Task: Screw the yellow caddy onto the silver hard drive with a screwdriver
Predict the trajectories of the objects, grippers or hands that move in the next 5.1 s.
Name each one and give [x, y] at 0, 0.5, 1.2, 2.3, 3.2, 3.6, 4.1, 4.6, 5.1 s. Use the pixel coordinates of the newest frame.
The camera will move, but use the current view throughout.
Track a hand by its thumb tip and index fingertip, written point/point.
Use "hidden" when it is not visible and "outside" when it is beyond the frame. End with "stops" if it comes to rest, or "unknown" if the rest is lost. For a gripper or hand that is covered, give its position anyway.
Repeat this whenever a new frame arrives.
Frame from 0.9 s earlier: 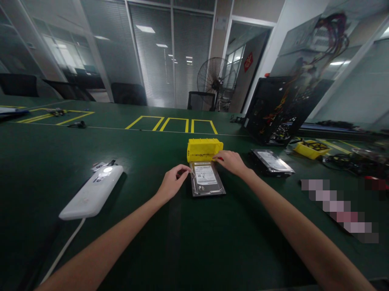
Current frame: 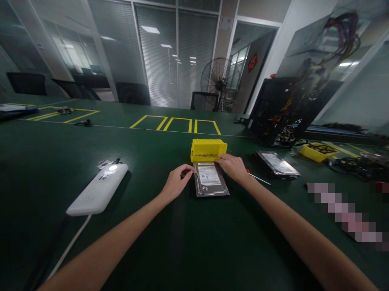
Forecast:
red and black screwdriver: [249, 172] [249, 172] [250, 174] [271, 107] [231, 134] [228, 135] [224, 135] stops
left hand: [192, 171]/[196, 172] [192, 172]/[196, 172] [192, 172]/[196, 172] [218, 159]/[216, 157] [219, 163]/[216, 162] [219, 163]/[216, 161] [218, 163]/[216, 161] [215, 161]/[216, 160] [212, 160]/[215, 160]
right hand: [220, 162]/[216, 163] [220, 164]/[216, 163] [220, 164]/[217, 164] [261, 98]/[258, 92] [240, 104]/[234, 100] [235, 104]/[228, 99] [226, 107]/[219, 104] [221, 116]/[222, 101] [217, 117]/[221, 113]

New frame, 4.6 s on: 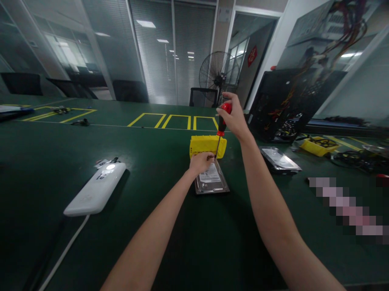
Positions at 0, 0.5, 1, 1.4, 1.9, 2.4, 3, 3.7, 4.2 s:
right hand: [220, 111]/[220, 95] [215, 111]/[219, 107] [217, 111]/[218, 104] [216, 110]/[218, 103] [213, 112]/[216, 104] [218, 109]/[221, 106] [215, 111]/[217, 104] [213, 111]/[219, 104] [216, 111]/[222, 102]

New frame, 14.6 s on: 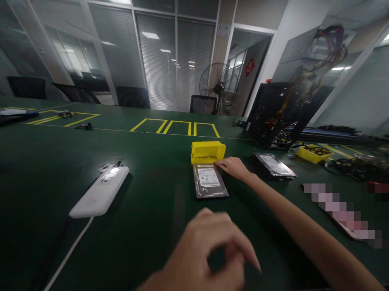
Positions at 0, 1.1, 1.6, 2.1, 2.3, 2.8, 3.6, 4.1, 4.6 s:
red and black screwdriver: hidden hidden [245, 176] [234, 142] [229, 132] [227, 135] [227, 136] stops
left hand: [247, 262]/[264, 279] [197, 159]/[196, 160] [220, 167]/[217, 165] [220, 167]/[216, 163] stops
right hand: [218, 165]/[213, 163] [221, 166]/[216, 163] [227, 164]/[228, 163] [236, 127]/[230, 123] [235, 115]/[237, 111] [230, 119]/[234, 114] [227, 121]/[233, 116] stops

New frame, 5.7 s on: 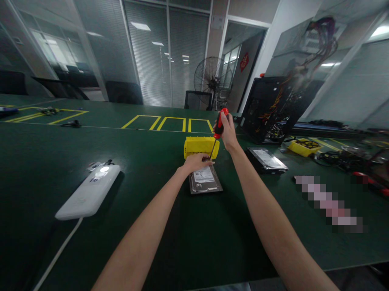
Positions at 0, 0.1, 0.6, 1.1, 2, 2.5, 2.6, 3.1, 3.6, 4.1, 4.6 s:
right hand: [222, 113]/[220, 115] [219, 115]/[220, 115] [223, 112]/[217, 111] [215, 113]/[218, 109] [223, 109]/[219, 107] [219, 112]/[220, 106] [222, 111]/[219, 105] [214, 113]/[216, 108] [217, 113]/[216, 109] [218, 112]/[217, 112] [222, 110]/[217, 109]

